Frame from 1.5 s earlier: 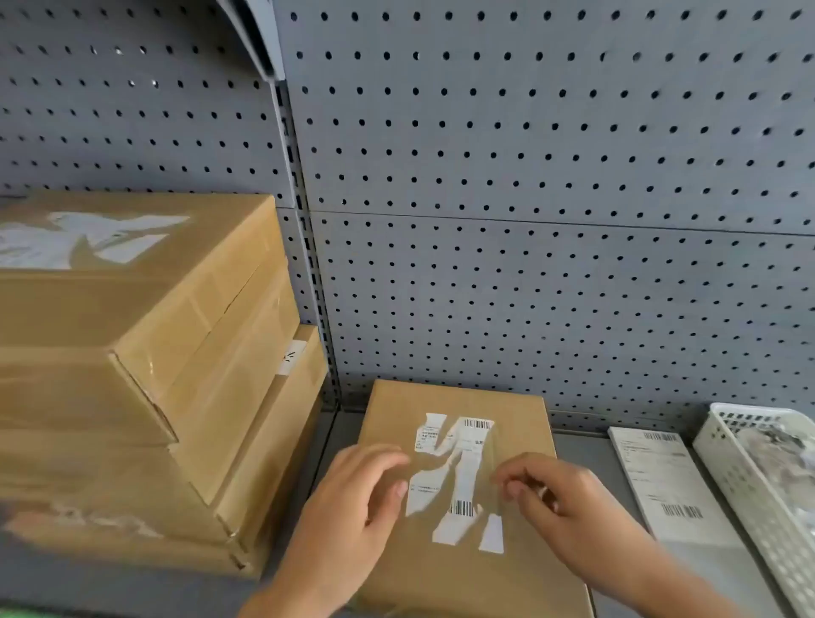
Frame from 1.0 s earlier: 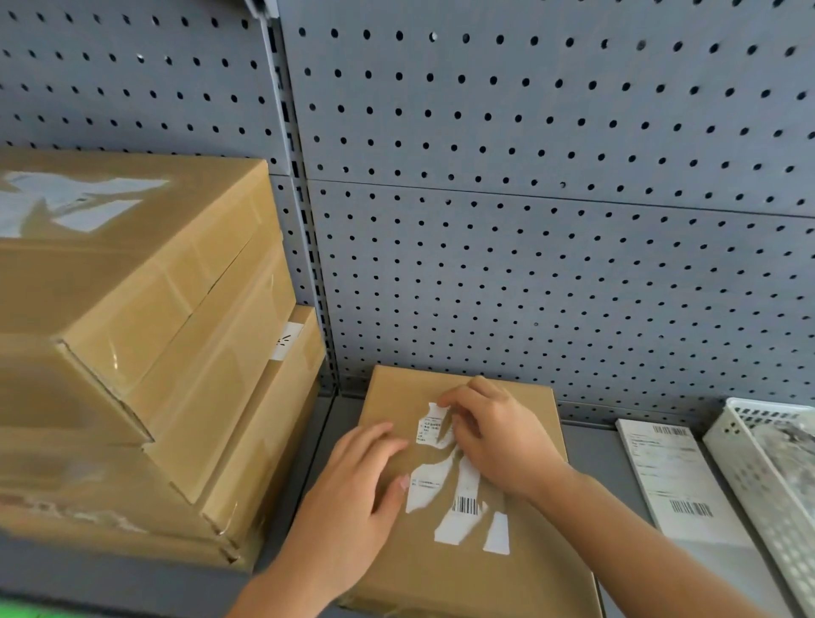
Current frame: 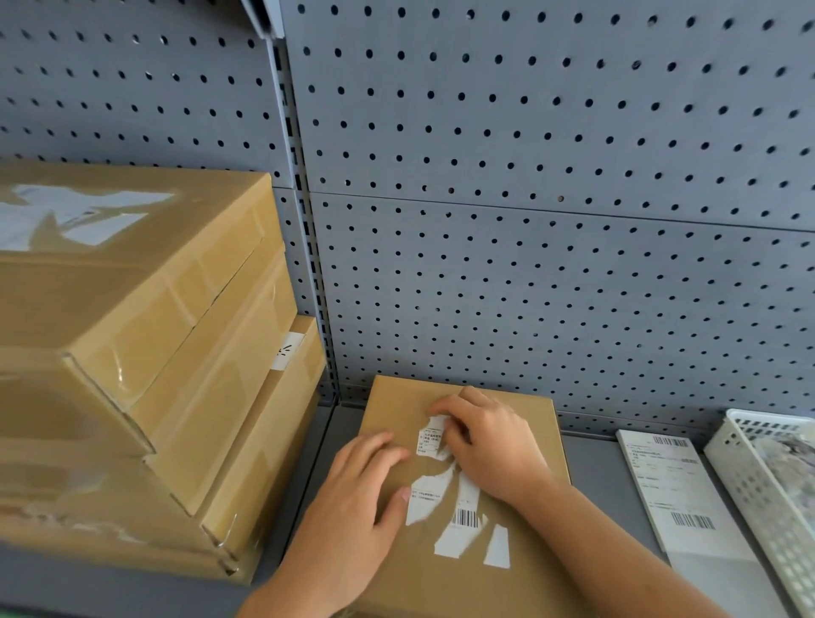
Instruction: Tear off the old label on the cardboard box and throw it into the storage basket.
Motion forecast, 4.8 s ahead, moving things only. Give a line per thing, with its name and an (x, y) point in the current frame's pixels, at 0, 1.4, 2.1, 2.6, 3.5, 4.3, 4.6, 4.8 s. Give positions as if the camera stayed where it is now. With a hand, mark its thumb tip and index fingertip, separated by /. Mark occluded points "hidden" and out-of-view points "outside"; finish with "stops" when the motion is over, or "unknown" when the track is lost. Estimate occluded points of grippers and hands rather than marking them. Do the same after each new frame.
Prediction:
right hand: (451, 422)/(432, 414) (442, 412)/(445, 412) (461, 413)/(450, 418) (452, 415)/(444, 419) (481, 412)/(464, 416) (484, 416)/(466, 420) (490, 416)/(469, 417) (475, 421)/(466, 421)

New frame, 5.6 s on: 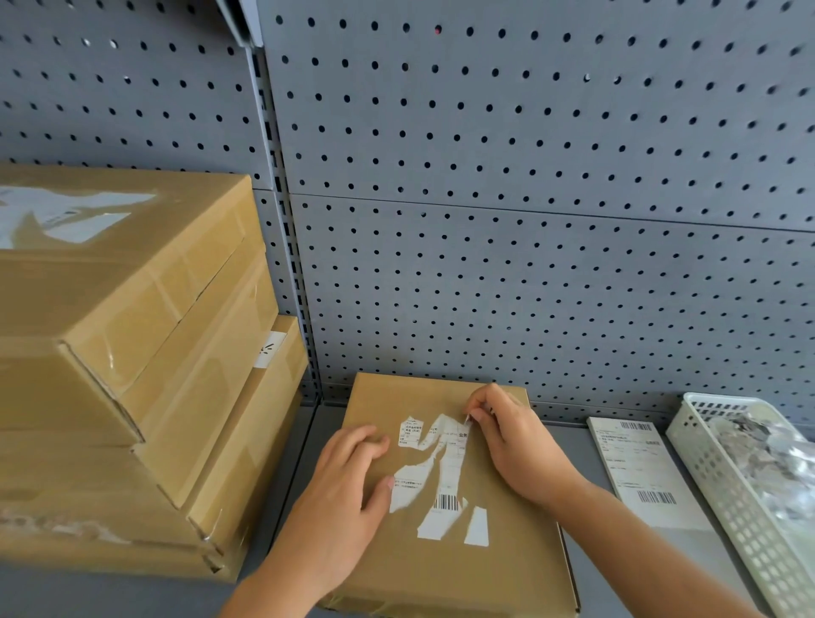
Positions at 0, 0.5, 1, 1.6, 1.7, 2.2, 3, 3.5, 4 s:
small barcode label scrap: (467, 419) (486, 414) (627, 426) (807, 443) outside (793, 463) hidden hidden hidden
left hand: (395, 468)/(395, 430) (394, 471)/(396, 432) (391, 478)/(391, 437) (388, 484)/(392, 450) (387, 486)/(396, 453) (392, 484)/(394, 445) (395, 472)/(391, 433) stops
right hand: (477, 407)/(472, 415) (493, 400)/(486, 409) (550, 422)/(529, 409) outside/(814, 435) outside outside/(793, 466) (597, 420)/(581, 418) (439, 416)/(420, 416) (424, 407)/(412, 409)

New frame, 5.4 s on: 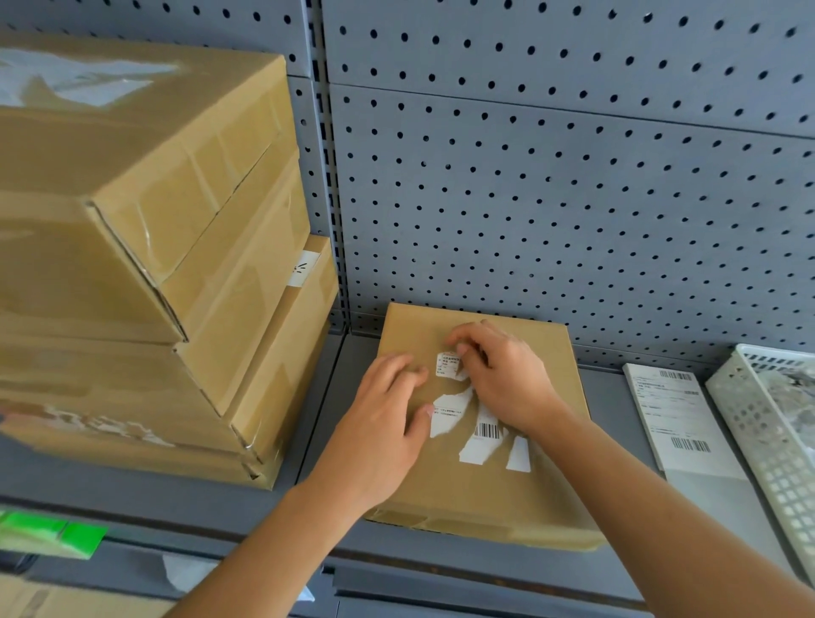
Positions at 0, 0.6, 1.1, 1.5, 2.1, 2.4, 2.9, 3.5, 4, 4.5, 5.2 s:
right hand: (466, 345)/(447, 345) (455, 354)/(448, 353) (461, 346)/(454, 349) (463, 346)/(452, 351) (462, 358)/(455, 347) (467, 356)/(465, 361) (509, 343)/(482, 348) (504, 343)/(485, 348) (504, 349)/(487, 357) (503, 345)/(483, 351) (504, 349)/(485, 347)

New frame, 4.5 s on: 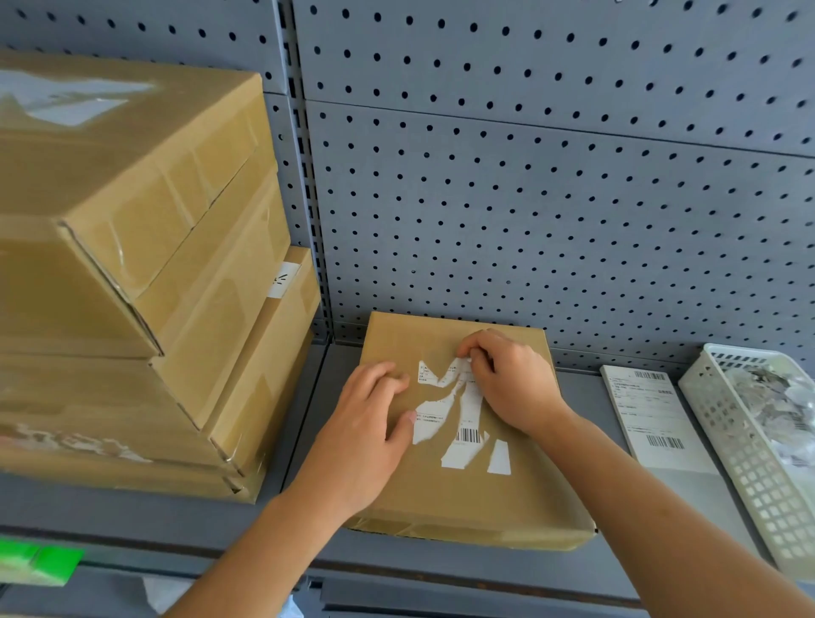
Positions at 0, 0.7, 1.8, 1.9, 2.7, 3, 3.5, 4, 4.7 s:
torn white label strip: (470, 389) (470, 389) (473, 394) (474, 393) (476, 394) (476, 394) (474, 396) (529, 343) (630, 379)
right hand: (482, 350)/(464, 357) (484, 354)/(465, 353) (481, 371)/(470, 374) (491, 369)/(478, 372) (519, 345)/(504, 351) (541, 352)/(512, 343) (482, 382)/(483, 381) (546, 334)/(543, 338) (644, 362)/(633, 347)

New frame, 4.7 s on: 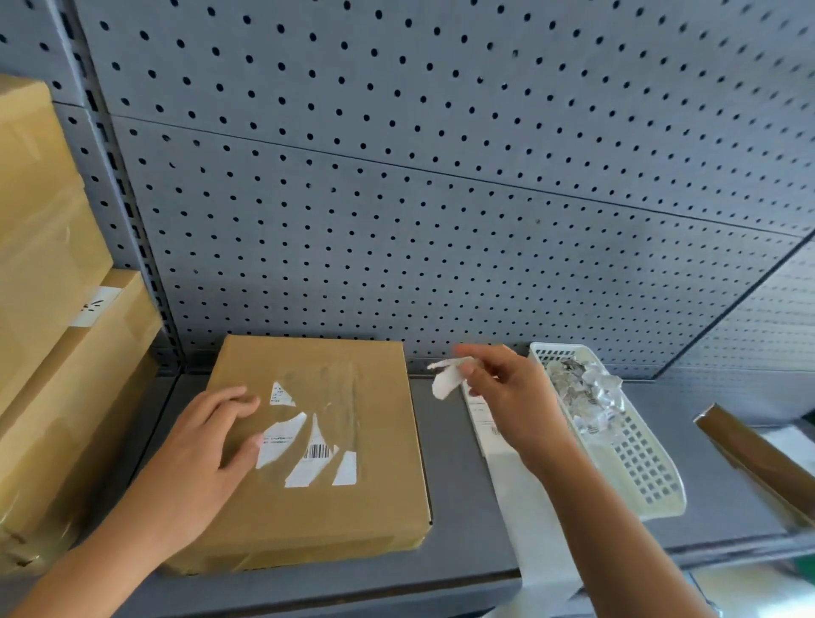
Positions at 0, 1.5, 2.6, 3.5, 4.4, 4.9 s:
torn white label strip: (450, 377) (572, 376) hidden hidden hidden hidden
curved white label scrap with text: (280, 438) (280, 438) (280, 438) (321, 416) (324, 413) (466, 391)
left hand: (260, 437)/(261, 397) (260, 435)/(260, 398) (258, 431)/(258, 393) (249, 424)/(259, 392) (268, 438)/(258, 395) (271, 441)/(260, 399)
right hand: (466, 361)/(455, 349) (586, 375)/(575, 364) (299, 410)/(299, 413) (337, 398)/(330, 401) (337, 414)/(345, 412) (474, 393)/(460, 373)

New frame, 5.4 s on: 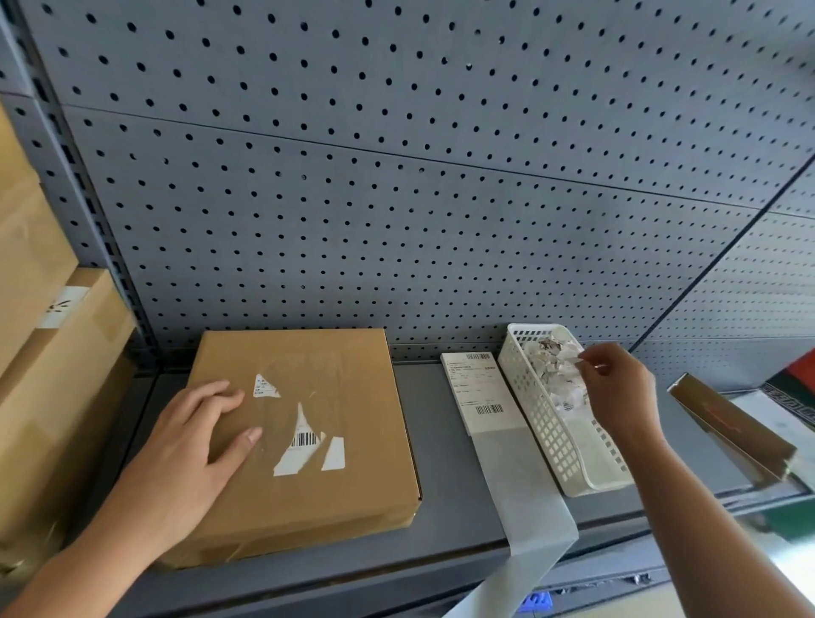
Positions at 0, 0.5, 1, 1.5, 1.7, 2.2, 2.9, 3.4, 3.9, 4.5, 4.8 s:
white label scrap with barcode: (299, 447) (299, 447) (299, 447) (299, 447) (299, 447) (299, 447) (301, 449) (290, 458) (296, 458) (381, 394) (497, 375)
right hand: (584, 361)/(580, 360) (577, 374)/(575, 365) (462, 369)/(448, 369) (317, 399)/(302, 403) (313, 395)/(301, 403) (311, 402)/(299, 409) (304, 411)/(302, 413) (325, 422)/(315, 433) (315, 437)/(305, 439) (398, 388)/(388, 382) (501, 373)/(500, 373)

